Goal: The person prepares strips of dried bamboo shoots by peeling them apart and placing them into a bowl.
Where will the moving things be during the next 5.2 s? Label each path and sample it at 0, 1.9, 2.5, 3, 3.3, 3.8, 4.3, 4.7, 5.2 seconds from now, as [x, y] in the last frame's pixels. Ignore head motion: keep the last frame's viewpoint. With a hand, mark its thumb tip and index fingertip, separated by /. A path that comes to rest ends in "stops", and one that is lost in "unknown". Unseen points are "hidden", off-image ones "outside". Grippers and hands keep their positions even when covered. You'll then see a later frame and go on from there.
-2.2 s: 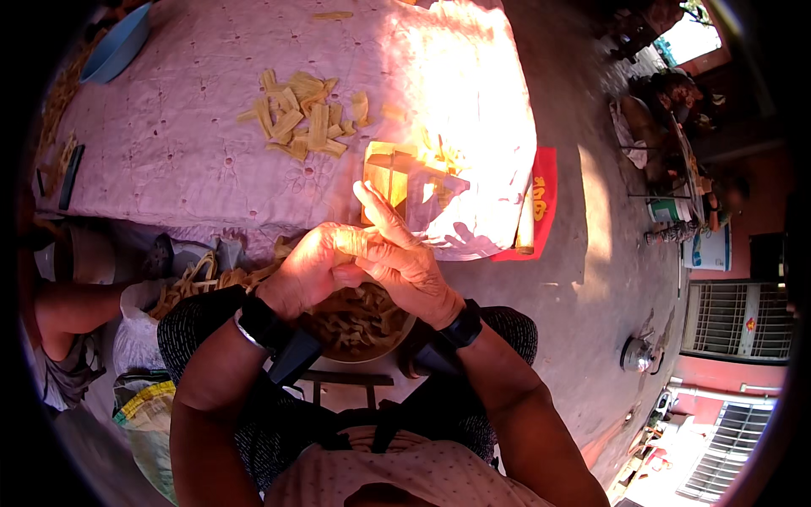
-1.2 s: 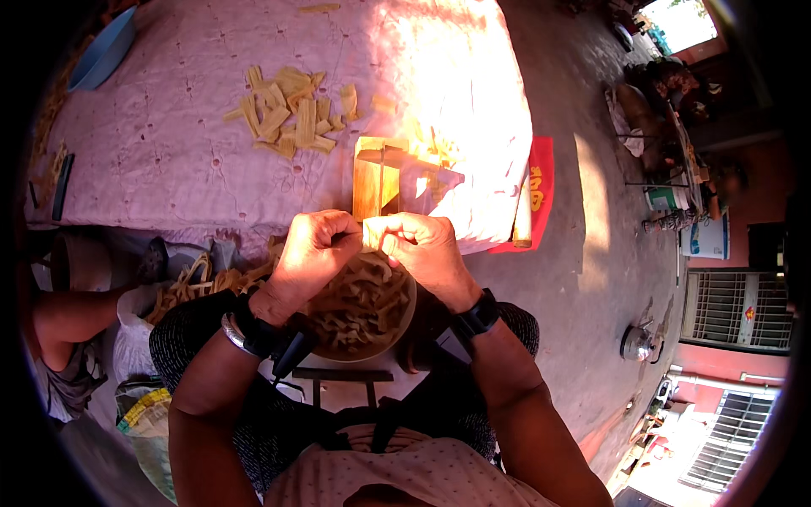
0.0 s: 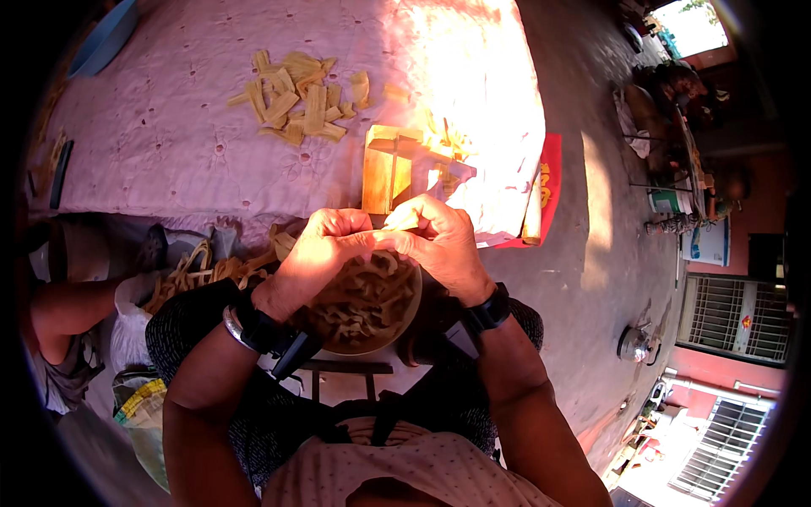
pale yellow dried bamboo shoot strip: [385, 232] [380, 237] [377, 221] [358, 222] [375, 196] [388, 215] [381, 229] [401, 219] [395, 220]
left hand: [378, 239]/[372, 252] [382, 227]/[388, 235] [358, 202]/[354, 215] [368, 221]/[379, 245] [356, 197]/[366, 198] [368, 233]/[378, 226] [372, 231]/[374, 231] [386, 228]/[391, 236] [368, 227]/[373, 233]
right hand: [385, 236]/[394, 226] [384, 218]/[388, 214] [397, 232]/[370, 221] [368, 241]/[346, 212] [400, 214]/[389, 189] [398, 216]/[384, 218] [388, 236]/[385, 230] [414, 221]/[415, 226] [418, 220]/[419, 223]

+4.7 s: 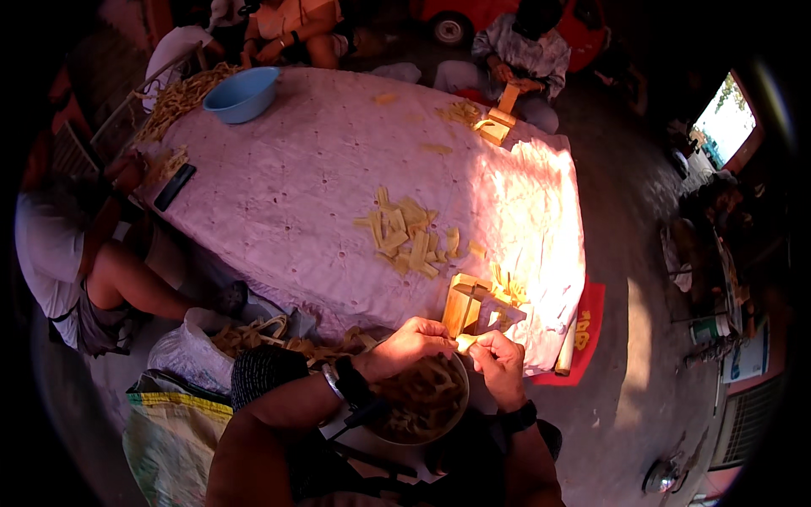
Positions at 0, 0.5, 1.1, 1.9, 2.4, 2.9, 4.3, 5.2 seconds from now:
pale yellow dried bamboo shoot strip: [465, 342] [462, 342] [455, 348] [460, 341] [457, 334] [460, 354] [447, 325] [462, 348]
left hand: [454, 346]/[456, 353] [442, 343]/[443, 348] [447, 344]/[452, 353] [448, 346]/[443, 356] [451, 340]/[445, 359] [444, 351]/[437, 366] [428, 319]/[421, 323] [456, 340]/[446, 353]
right hand: [474, 345]/[474, 349] [478, 345]/[478, 347] [469, 344]/[473, 346] [451, 351]/[457, 344] [460, 351]/[463, 347] [451, 361]/[459, 353] [466, 334]/[478, 334] [477, 339]/[474, 348]

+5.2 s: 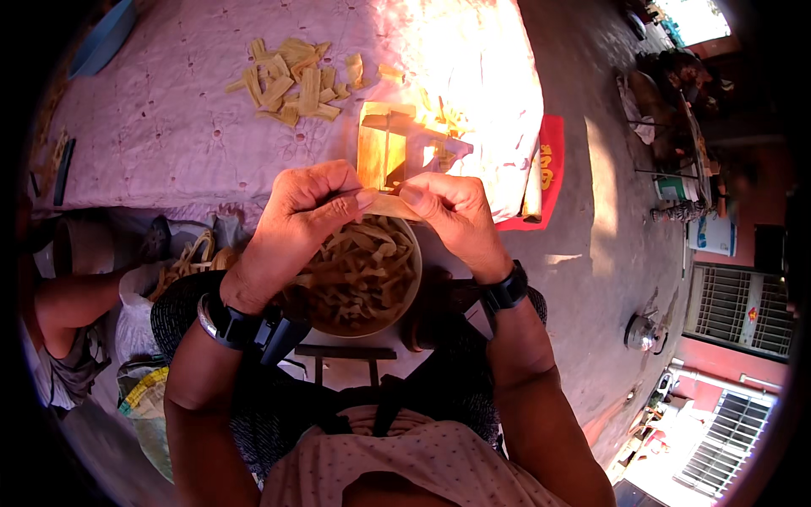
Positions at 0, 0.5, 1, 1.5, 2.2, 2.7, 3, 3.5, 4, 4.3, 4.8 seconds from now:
pale yellow dried bamboo shoot strip: [388, 205] [369, 191] [331, 186] [350, 211] [369, 207] [365, 215] [358, 205] [370, 210] [369, 203] [352, 213] [366, 205]
left hand: [375, 196]/[364, 218] [356, 186]/[363, 215] [317, 181]/[334, 191] [341, 222]/[345, 227] [336, 202]/[342, 219] [341, 208]/[343, 219] [328, 200]/[327, 211] [328, 197]/[324, 213] [321, 199]/[311, 214] [323, 200]/[312, 215] [330, 194]/[326, 215]
right hand: [407, 189]/[408, 202] [376, 204]/[357, 183] [352, 212]/[335, 177] [364, 206]/[353, 207] [381, 212]/[391, 197] [373, 218]/[378, 209] [377, 200]/[382, 201] [413, 179]/[425, 208] [403, 186]/[409, 224] [375, 204]/[386, 206] [389, 202]/[396, 200]

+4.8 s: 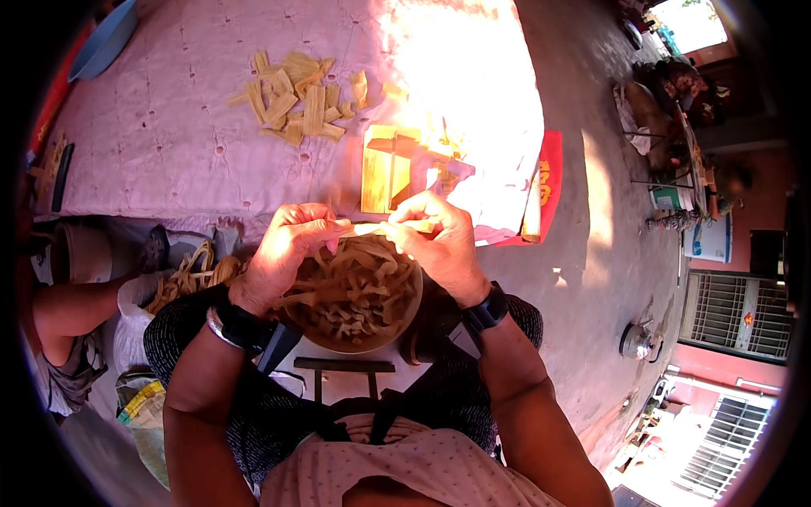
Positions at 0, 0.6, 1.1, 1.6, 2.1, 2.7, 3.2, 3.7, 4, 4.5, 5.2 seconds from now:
pale yellow dried bamboo shoot strip: [371, 228] [388, 166] [370, 240] [405, 229] [424, 200] [362, 226] [389, 211] [376, 225] [379, 225] [388, 230] [383, 236]
left hand: [336, 217]/[332, 237] [356, 166]/[345, 183] [372, 232]/[377, 247] [375, 229]/[365, 254] [394, 176]/[384, 203] [364, 213]/[377, 228] [373, 222]/[377, 217] [359, 229]/[364, 238] [343, 221]/[346, 241] [371, 241]/[375, 243] [362, 229]/[358, 242]
right hand: [393, 225]/[400, 224] [419, 174]/[423, 176] [367, 220]/[376, 219] [426, 181]/[434, 190] [448, 214]/[422, 208] [380, 238]/[364, 215] [394, 214]/[383, 214] [384, 229]/[389, 231] [416, 207]/[418, 214] [378, 240]/[390, 233] [379, 244]/[387, 237]

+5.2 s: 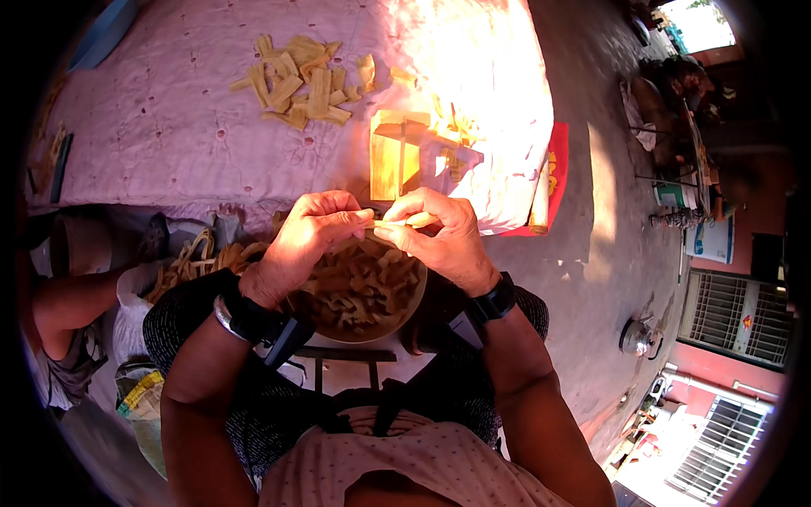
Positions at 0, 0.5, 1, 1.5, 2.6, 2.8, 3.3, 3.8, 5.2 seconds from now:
pale yellow dried bamboo shoot strip: [390, 223] [383, 187] [380, 171] [398, 227] [353, 191] [354, 179] [356, 216] [361, 214] [396, 218]
left hand: [368, 215]/[364, 228] [345, 178]/[337, 198] [348, 173]/[337, 179] [385, 230]/[378, 238] [363, 201]/[349, 195] [355, 189]/[353, 188] [352, 225]/[349, 213] [357, 223]/[354, 218] [369, 217]/[375, 229]
right hand: [386, 231]/[394, 224] [424, 186]/[429, 184] [421, 177]/[437, 180] [410, 191]/[413, 196] [365, 235]/[355, 184] [368, 215]/[371, 183] [371, 221]/[363, 206] [372, 219]/[372, 203] [391, 233]/[394, 215]

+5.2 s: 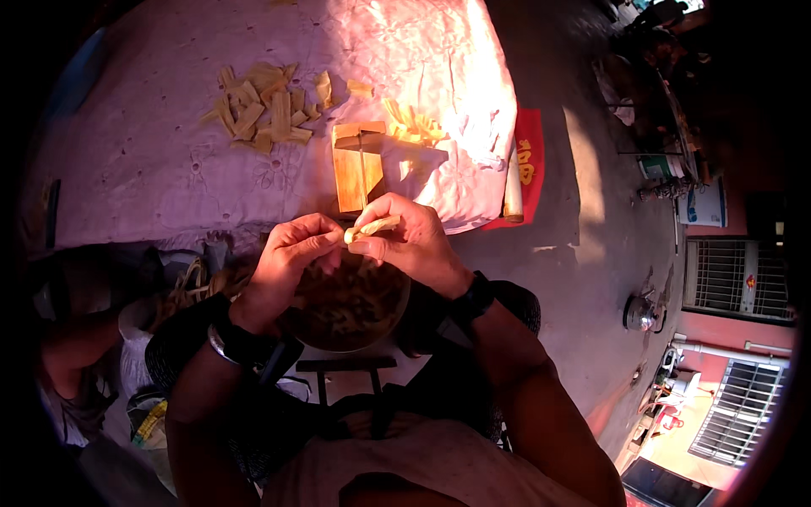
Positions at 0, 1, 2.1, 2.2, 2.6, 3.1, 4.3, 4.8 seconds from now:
pale yellow dried bamboo shoot strip: [364, 229] [371, 218] [371, 242] [372, 246] [363, 247] [353, 200] [376, 236] [390, 215]
left hand: [337, 232]/[345, 242] [356, 235]/[362, 244] [354, 249]/[349, 269] [352, 251]/[349, 270] [338, 240]/[334, 252] [316, 204]/[319, 214] [366, 250]/[355, 258] [371, 209]/[377, 222]
right hand: [360, 245]/[362, 227] [366, 228]/[370, 235] [366, 262]/[363, 241] [365, 265]/[373, 240] [357, 252]/[359, 240] [384, 198]/[387, 195] [383, 199]/[388, 204] [423, 219]/[410, 240]

